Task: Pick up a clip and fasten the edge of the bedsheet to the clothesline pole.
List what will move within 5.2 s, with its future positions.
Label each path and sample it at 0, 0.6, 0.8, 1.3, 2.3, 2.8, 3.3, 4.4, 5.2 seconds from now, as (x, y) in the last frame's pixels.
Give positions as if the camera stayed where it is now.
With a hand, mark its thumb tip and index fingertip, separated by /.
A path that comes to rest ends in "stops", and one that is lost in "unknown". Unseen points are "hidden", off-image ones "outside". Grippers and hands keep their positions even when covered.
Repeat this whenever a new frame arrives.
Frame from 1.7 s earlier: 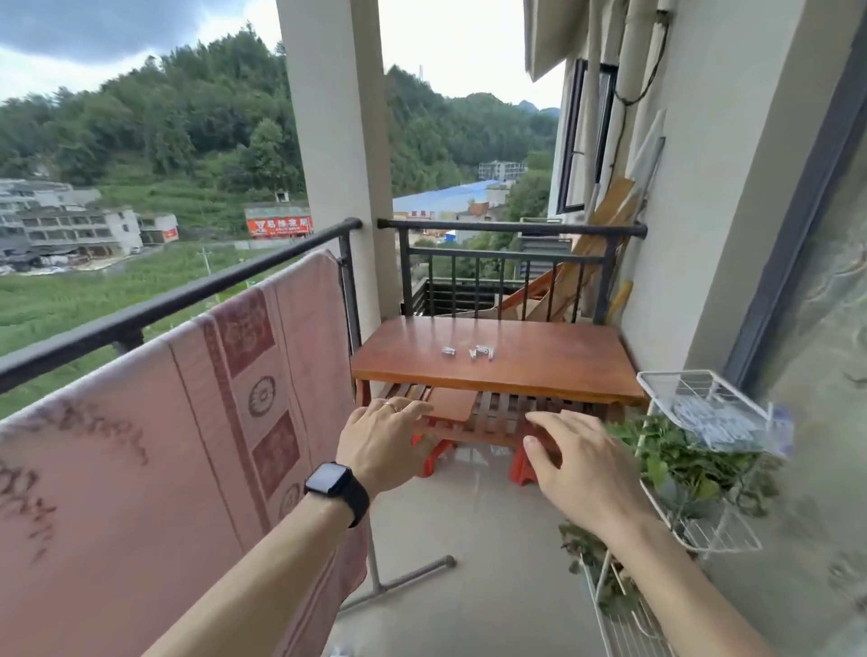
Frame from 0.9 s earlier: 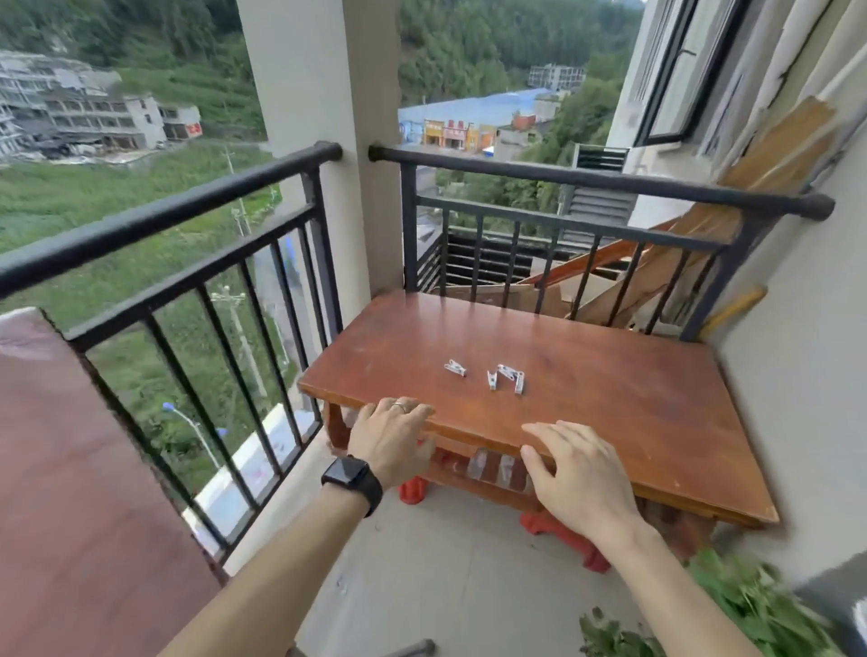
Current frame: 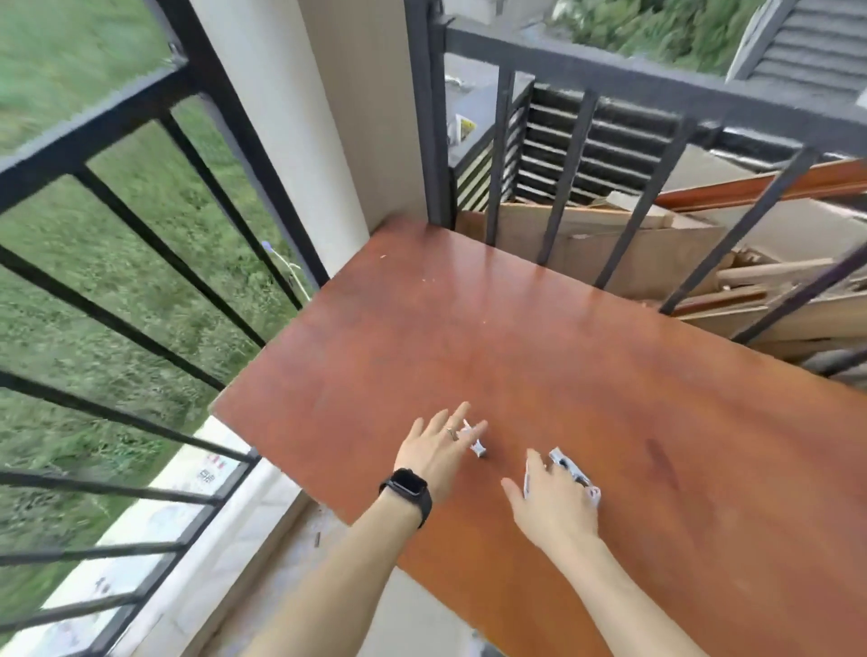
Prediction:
light grey plastic clip: (474, 440) (405, 484) (335, 543) outside hidden hidden hidden outside outside
light grey plastic clip: (527, 484) (468, 481) (392, 521) outside hidden hidden hidden hidden hidden
left hand: (440, 457)/(480, 416) (407, 484)/(409, 495) (355, 545)/(351, 552) outside unknown
right hand: (507, 474)/(529, 454) (470, 478)/(467, 441) (396, 538)/(388, 505) outside unknown

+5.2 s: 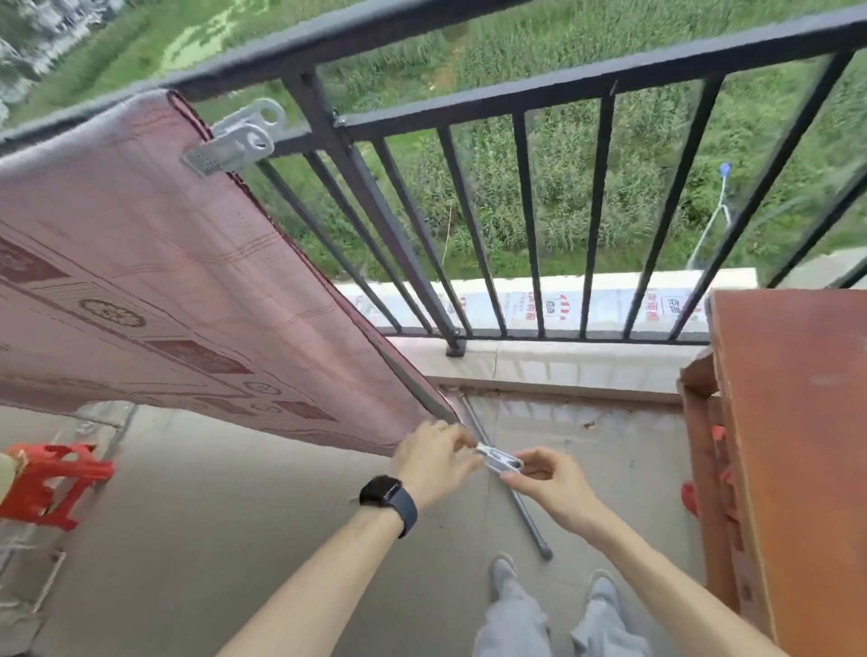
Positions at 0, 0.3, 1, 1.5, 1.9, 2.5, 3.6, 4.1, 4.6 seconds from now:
pink patterned bedsheet: (176, 298) (256, 335) (270, 335) (253, 327) (271, 330) (308, 336) (328, 359) (328, 357) (340, 363)
light grey plastic clip: (499, 459) (500, 443) (472, 421) (469, 418) (481, 437) (490, 420) (477, 407) (470, 405) (476, 410)
left hand: (476, 450)/(469, 446) (432, 377)/(436, 366) (451, 398)/(452, 393) (443, 388)/(442, 393) (452, 401)/(451, 384) (457, 393)/(456, 394) (468, 414)/(462, 408) (467, 403)/(464, 399) (462, 401)/(462, 406)
right hand: (501, 478)/(507, 467) (496, 457)/(507, 455) (471, 424)/(465, 427) (446, 400)/(437, 408) (445, 433)/(457, 432) (462, 435)/(480, 428) (462, 425)/(479, 420) stops

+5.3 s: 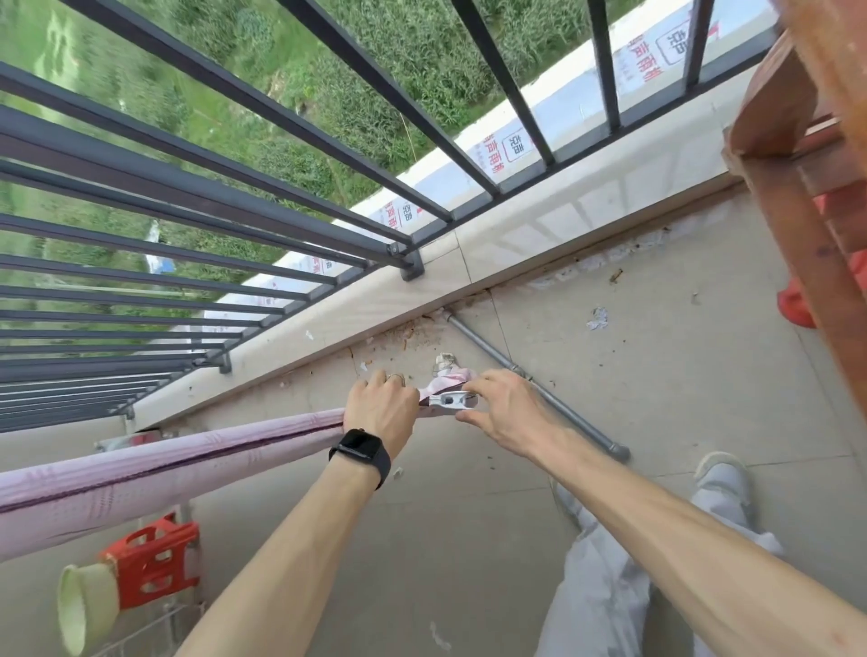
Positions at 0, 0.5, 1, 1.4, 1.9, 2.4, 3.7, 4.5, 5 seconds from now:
pink patterned bedsheet: (156, 474) (160, 466) (151, 469) (145, 257) stops
light grey plastic clip: (452, 400) (429, 402) (415, 400) (415, 400) hidden hidden hidden hidden hidden
light grey plastic clip: hidden hidden hidden outside outside outside (164, 619) outside outside
light grey plastic clip: hidden hidden hidden outside outside outside (326, 462) outside outside
left hand: (411, 397)/(405, 401) (410, 393)/(408, 402) (403, 398)/(404, 399) (537, 443)/(538, 413) unknown
right hand: (456, 412)/(457, 386) (442, 402)/(447, 396) (451, 415)/(445, 380) (664, 508)/(649, 465) unknown

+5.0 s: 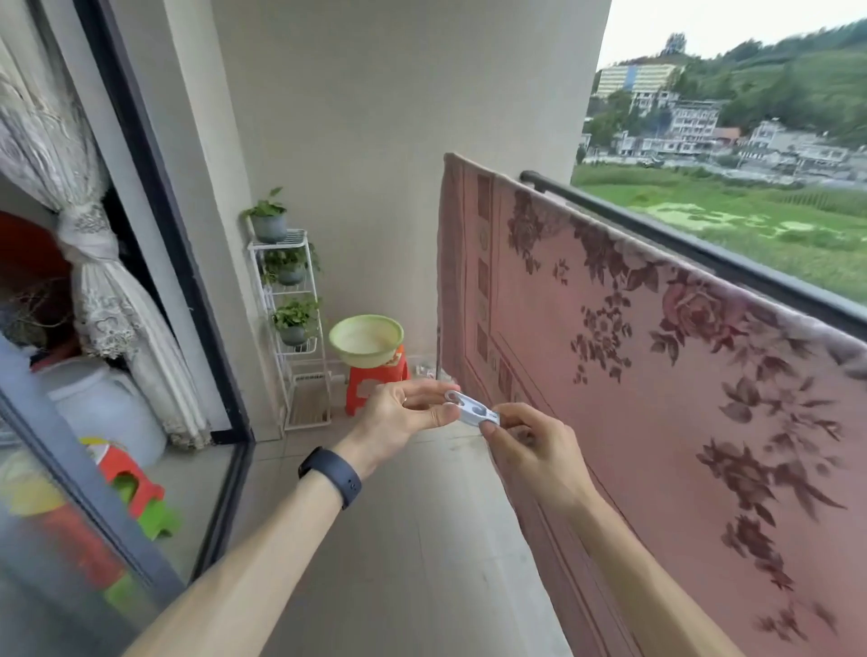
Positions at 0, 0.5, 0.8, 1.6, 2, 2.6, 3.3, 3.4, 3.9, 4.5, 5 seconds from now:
pink patterned bedsheet: (664, 393) (664, 393) (664, 393) (449, 189) (458, 192) (461, 205) (456, 197) (461, 201) (459, 195) stops
light grey plastic clip: (452, 398) (400, 274) (379, 230) (400, 170) (437, 165) (447, 182) hidden hidden hidden hidden (446, 161)
light grey plastic clip: (475, 412) (414, 286) (392, 242) (437, 142) (446, 148) (456, 150) (452, 137) (451, 138) (445, 130) (439, 139) (445, 149)
left hand: (456, 411)/(457, 390) (403, 265)/(402, 262) (381, 220)/(379, 221) (402, 156)/(402, 155) (435, 156)/(439, 153) (438, 165)/(441, 170) (442, 153)/(444, 155) (442, 153)/(446, 154) (440, 147)/(444, 151) stops
right hand: (487, 423)/(487, 428) (419, 272)/(420, 282) (389, 233)/(389, 235) (429, 138)/(437, 137) (437, 146)/(440, 147) (444, 146)/(447, 150) (439, 137)/(443, 139) (443, 129)/(444, 131) (434, 124)/(444, 122) (430, 135)/(435, 133) (434, 149)/(442, 145)

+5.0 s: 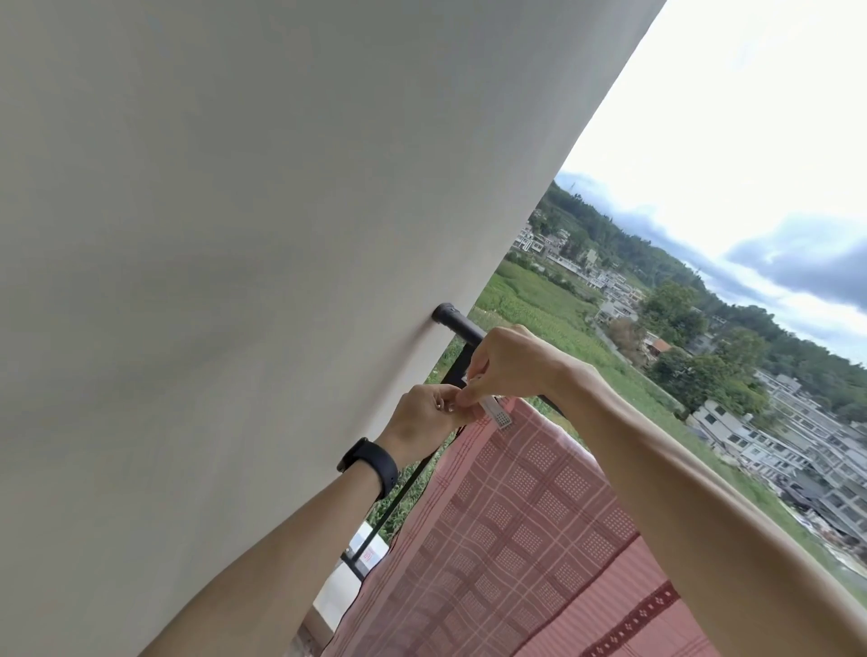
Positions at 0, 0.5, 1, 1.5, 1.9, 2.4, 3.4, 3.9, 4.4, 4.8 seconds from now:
pink patterned bedsheet: (528, 549) (545, 607) (545, 607) (545, 607) (548, 598) (530, 601) outside outside outside outside
light grey plastic clip: (442, 404) (402, 462) (360, 612) (349, 653) (389, 649) (361, 616) outside outside outside outside
left hand: (490, 406)/(483, 412) (410, 440)/(412, 430) (372, 629)/(370, 579) outside/(350, 642) (367, 636)/(362, 548) (361, 591)/(361, 597) outside/(332, 623) outside outside outside
right hand: (454, 401)/(480, 392) (461, 448)/(459, 439) (383, 607)/(379, 601) outside/(365, 635) outside/(396, 633) (359, 612)/(360, 590) (338, 644)/(340, 642) outside/(324, 648) outside outside

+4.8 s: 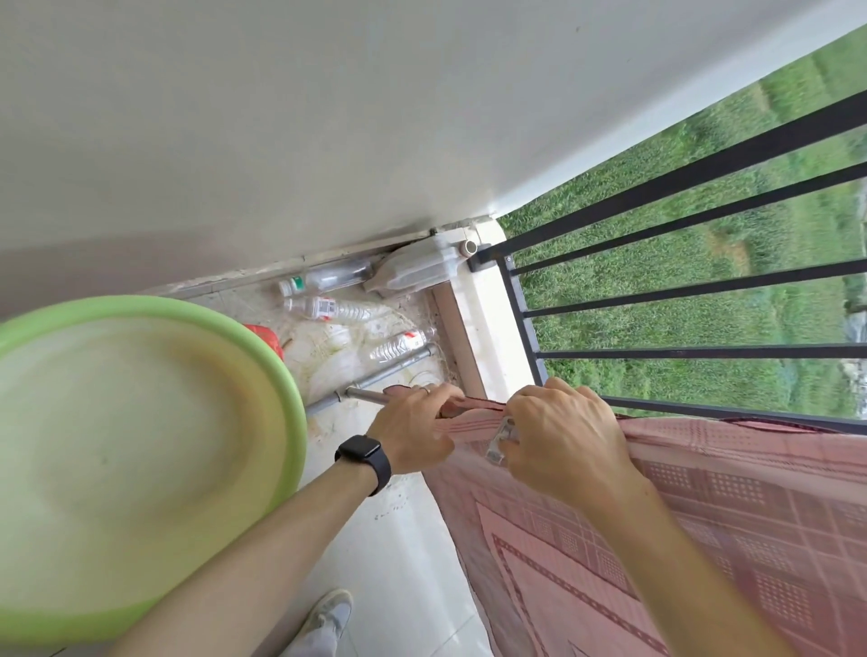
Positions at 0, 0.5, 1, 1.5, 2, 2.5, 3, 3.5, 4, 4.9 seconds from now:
pink patterned bedsheet: (650, 535) (623, 544) (640, 550) (668, 552) (591, 515) (581, 508) (639, 517) (676, 469) (676, 469) hidden
light grey plastic clip: (501, 442) (498, 447) (498, 444) (499, 434) (458, 385) (442, 400) (433, 386) stops
left hand: (449, 429)/(460, 411) (393, 411)/(392, 410) (462, 415)/(447, 409) (446, 402)/(451, 402) (439, 393)/(437, 413) (434, 389)/(442, 398) (394, 403)/(406, 397) (572, 610)/(577, 542) unknown
right hand: (502, 427)/(517, 430) (493, 428)/(518, 436) (495, 431)/(513, 434) (493, 426)/(504, 412) (467, 371)/(468, 366) (444, 369)/(444, 366) (442, 403)/(436, 389) outside unknown

